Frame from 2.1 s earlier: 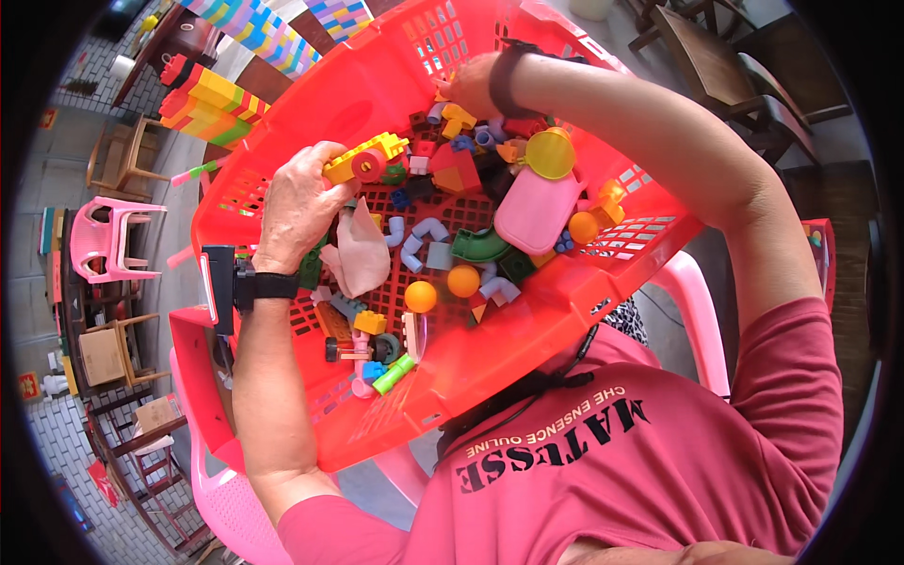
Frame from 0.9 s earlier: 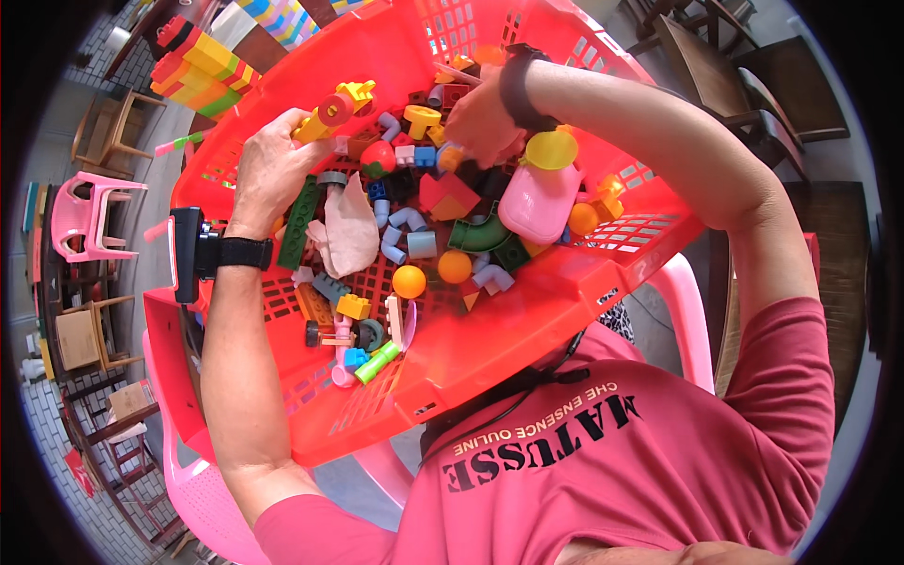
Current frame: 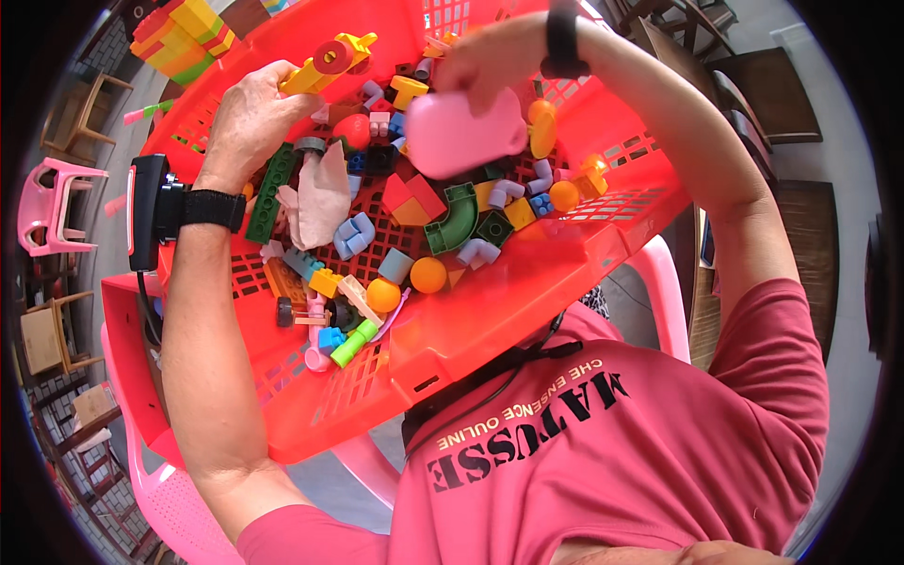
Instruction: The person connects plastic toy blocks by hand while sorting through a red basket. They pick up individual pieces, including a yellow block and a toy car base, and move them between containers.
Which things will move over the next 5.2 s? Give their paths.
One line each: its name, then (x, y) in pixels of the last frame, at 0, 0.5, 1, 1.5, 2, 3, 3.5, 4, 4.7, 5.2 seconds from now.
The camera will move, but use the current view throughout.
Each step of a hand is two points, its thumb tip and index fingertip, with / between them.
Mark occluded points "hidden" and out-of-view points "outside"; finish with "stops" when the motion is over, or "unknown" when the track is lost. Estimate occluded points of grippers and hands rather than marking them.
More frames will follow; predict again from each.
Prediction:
yellow toy car base with red wheels: (329, 62) (374, 146) (374, 146) (374, 146) (374, 146) (373, 147) (349, 108) (319, 22) (343, 17) outside
pink toy cutting board: (463, 131) (447, 65) (344, 55) (121, 60) (106, 355) hidden hidden hidden hidden hidden
black rectangular brick: hidden (487, 146) (487, 146) hidden hidden (372, 56) (384, 94) (364, 17) outside (353, 44)
left hand: (318, 97)/(302, 86) (348, 104)/(308, 49) (304, 65)/(294, 64) (108, 80)/(106, 84) (100, 382)/(92, 382) (341, 175)/(343, 137) (361, 128)/(341, 90) (324, 48)/outside (301, 17)/outside (330, 37)/(329, 28)
right hand: (484, 114)/(466, 104) (447, 44)/(435, 35) (492, 121)/(482, 101) (488, 120)/(464, 112) (454, 69)/(412, 66) (374, 56)/(352, 41) (398, 104)/(372, 80) (384, 54)/(371, 7) (375, 73)/outside (394, 66)/(330, 14)

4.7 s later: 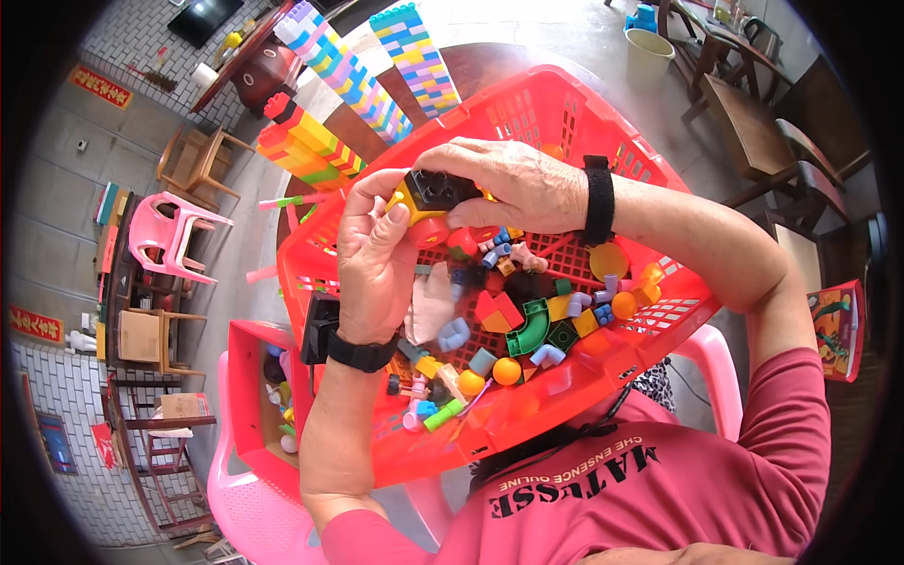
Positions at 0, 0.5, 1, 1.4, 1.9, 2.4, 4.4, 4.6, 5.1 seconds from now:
yellow toy car base with red wheels: (424, 206) (432, 191) (440, 175) (434, 183) (435, 192) (467, 219) (393, 212) stops
black rectangular brick: (439, 189) (437, 211) (430, 203) (443, 206) (441, 215) (472, 233) (387, 200) stops
orange ball: (507, 370) (507, 370) (507, 370) (507, 370) (507, 370) (507, 370) (507, 370) (507, 370) (488, 322)
left hand: (396, 203)/(400, 172) (421, 205)/(421, 185) (429, 223)/(374, 158) (448, 234)/(394, 170) (446, 228)/(400, 177) (462, 240)/(439, 168) (370, 184)/(376, 166) stops
right hand: (456, 231)/(423, 166) (474, 214)/(418, 182) (480, 216)/(442, 155) (475, 206)/(439, 155) (472, 225)/(441, 173) (497, 229)/(487, 203) (510, 276)/(500, 275) (501, 272)/(491, 269) (519, 321)/(510, 320)

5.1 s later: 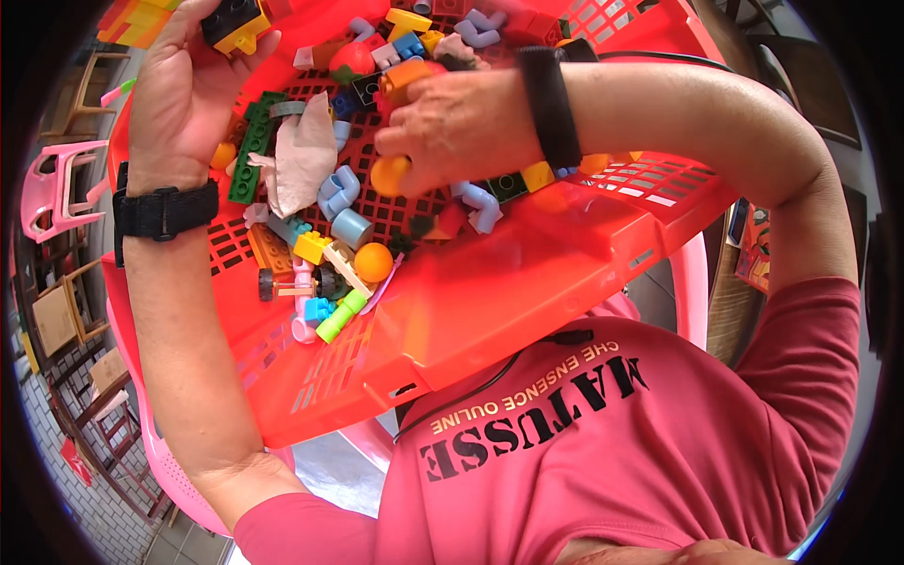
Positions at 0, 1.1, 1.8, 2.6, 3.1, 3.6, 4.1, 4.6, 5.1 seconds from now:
yellow toy car base with red wheels: (243, 28) (255, 38) hidden hidden hidden outside outside outside outside
black rectangular brick: (230, 16) (247, 25) hidden hidden hidden outside outside (330, 15) outside
orange-brown flat brick: (270, 250) (270, 250) (270, 250) (270, 250) (270, 250) (265, 166) outside outside outside
orange ball: (391, 174) (395, 94) stops
left hand: (200, 6)/outside outside outside outside (298, 20)/(256, 1) outside outside (342, 21)/outside outside
right hand: (438, 170)/(424, 169) (458, 239)/(427, 248) (404, 189)/(366, 207) (444, 161)/(427, 185) (346, 192)/(318, 198) (309, 269)/(292, 245) outside outside outside

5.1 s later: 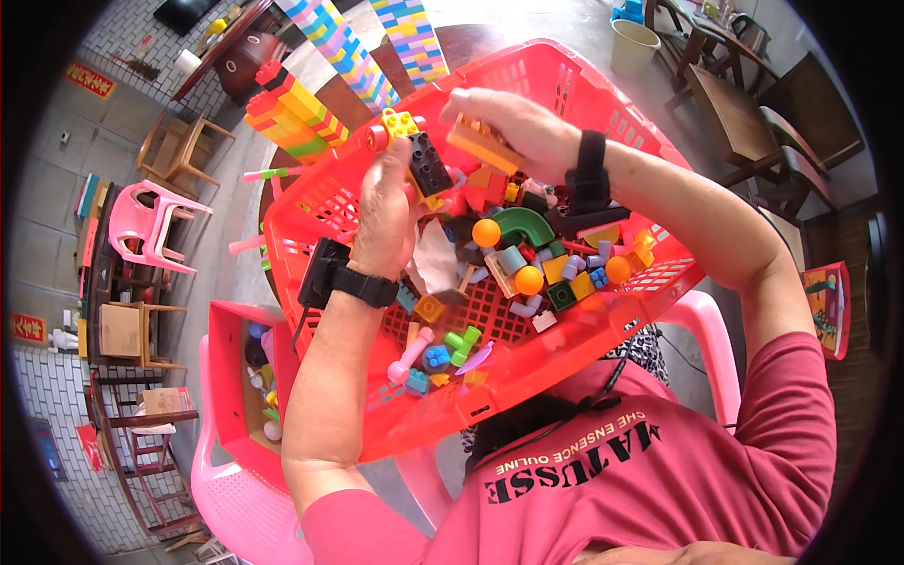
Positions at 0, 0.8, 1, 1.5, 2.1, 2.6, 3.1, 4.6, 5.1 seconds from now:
yellow toy car base with red wheels: (414, 153) (437, 167) (438, 166) (414, 152) (428, 156) (415, 151) (398, 141) (413, 152) (432, 153)
black rectangular brick: (428, 165) (460, 185) (462, 184) (493, 160) hidden hidden hidden hidden hidden
orange-brown flat brick: (483, 145) (505, 194) (505, 194) (505, 194) (470, 145) (456, 174) (441, 161) (452, 169) (451, 185)
left hand: (420, 147)/(425, 136) (446, 155)/(456, 143) (434, 148)/(455, 141) (400, 140)/(422, 128) (400, 148)/(431, 137) (394, 150)/(429, 136) (416, 147)/(407, 111) (424, 150)/(444, 138) (457, 166)/(457, 135)
right hand: (456, 105)/(443, 121) (450, 181)/(464, 177) (448, 176)/(458, 181) (494, 184)/(507, 160) (454, 115)/(436, 123) (445, 133)/(444, 140) (451, 186)/(435, 129) (451, 193)/(455, 154) (464, 178)/(458, 131)

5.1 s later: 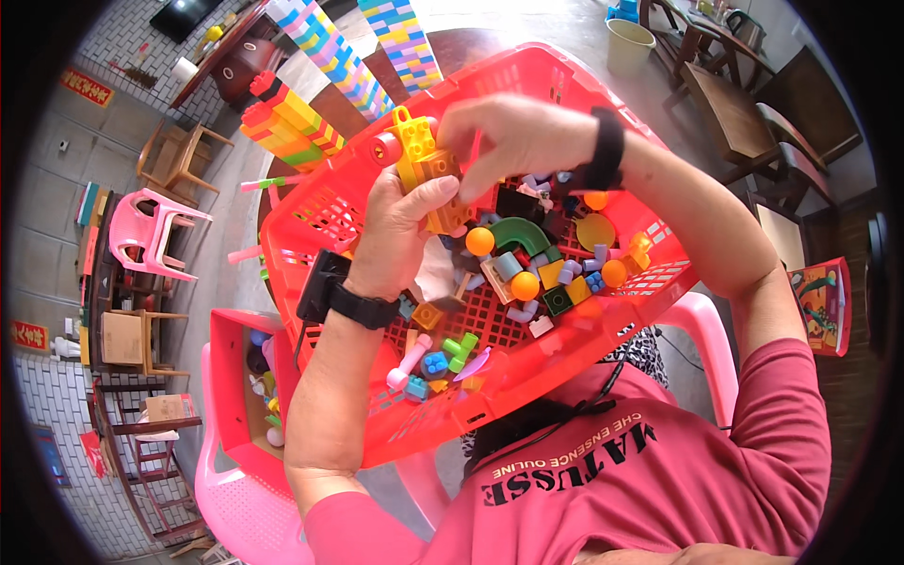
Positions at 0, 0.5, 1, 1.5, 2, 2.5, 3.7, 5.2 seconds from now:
yellow toy car base with red wheels: (424, 162) (447, 131) (439, 147) (447, 146) (395, 151) (384, 146) (375, 153) (398, 184)
orange-brown flat brick: (444, 195) (445, 164) (437, 181) (445, 180) (403, 183) (399, 176) (383, 168) (394, 187)
left hand: (449, 176)/(449, 144) (453, 185)/(421, 137) (467, 188)/(437, 155) (467, 195)/(443, 163) (412, 161)/(403, 149) (394, 160)/(388, 145) (361, 143)/(375, 137) (377, 136)/(390, 125)
right hand: (456, 187)/(451, 140) (454, 159)/(441, 98) (439, 175)/(441, 114) (438, 177)/(433, 122) (478, 158)/(474, 131) (522, 183)/(509, 170) (493, 223)/(451, 200) (508, 273)/(497, 279)

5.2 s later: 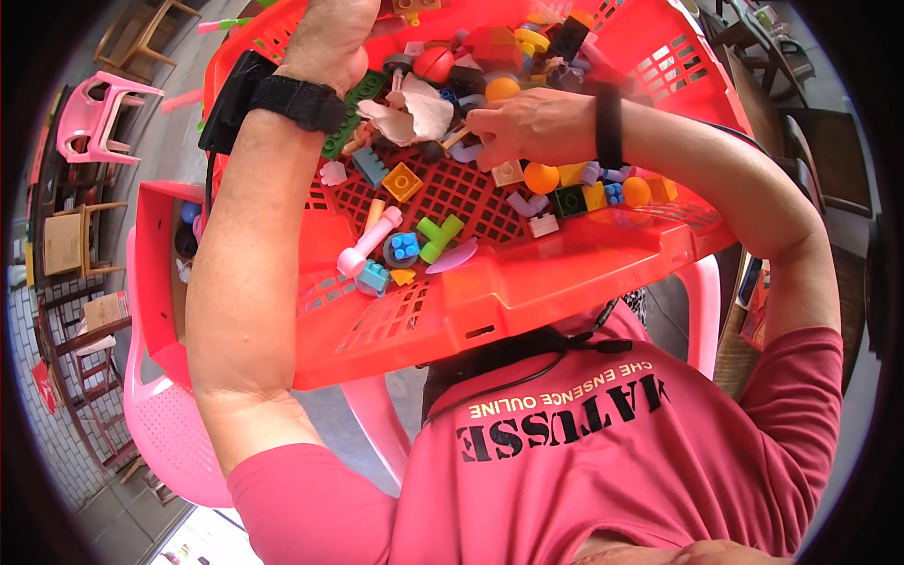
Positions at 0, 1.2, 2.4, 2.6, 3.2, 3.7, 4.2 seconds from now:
yellow toy car base with red wheels: (414, 8) (457, 5) (463, 21) (464, 27) outside outside outside
orange-brown flat brick: (414, 3) (414, 13) (458, 39) (458, 48) (455, 12) hidden hidden
left hand: outside outside outside/(482, 8) outside/(481, 7) outside outside outside
right hand: (514, 156)/(498, 159) outside (511, 4)/outside (507, 11)/outside outside outside outside

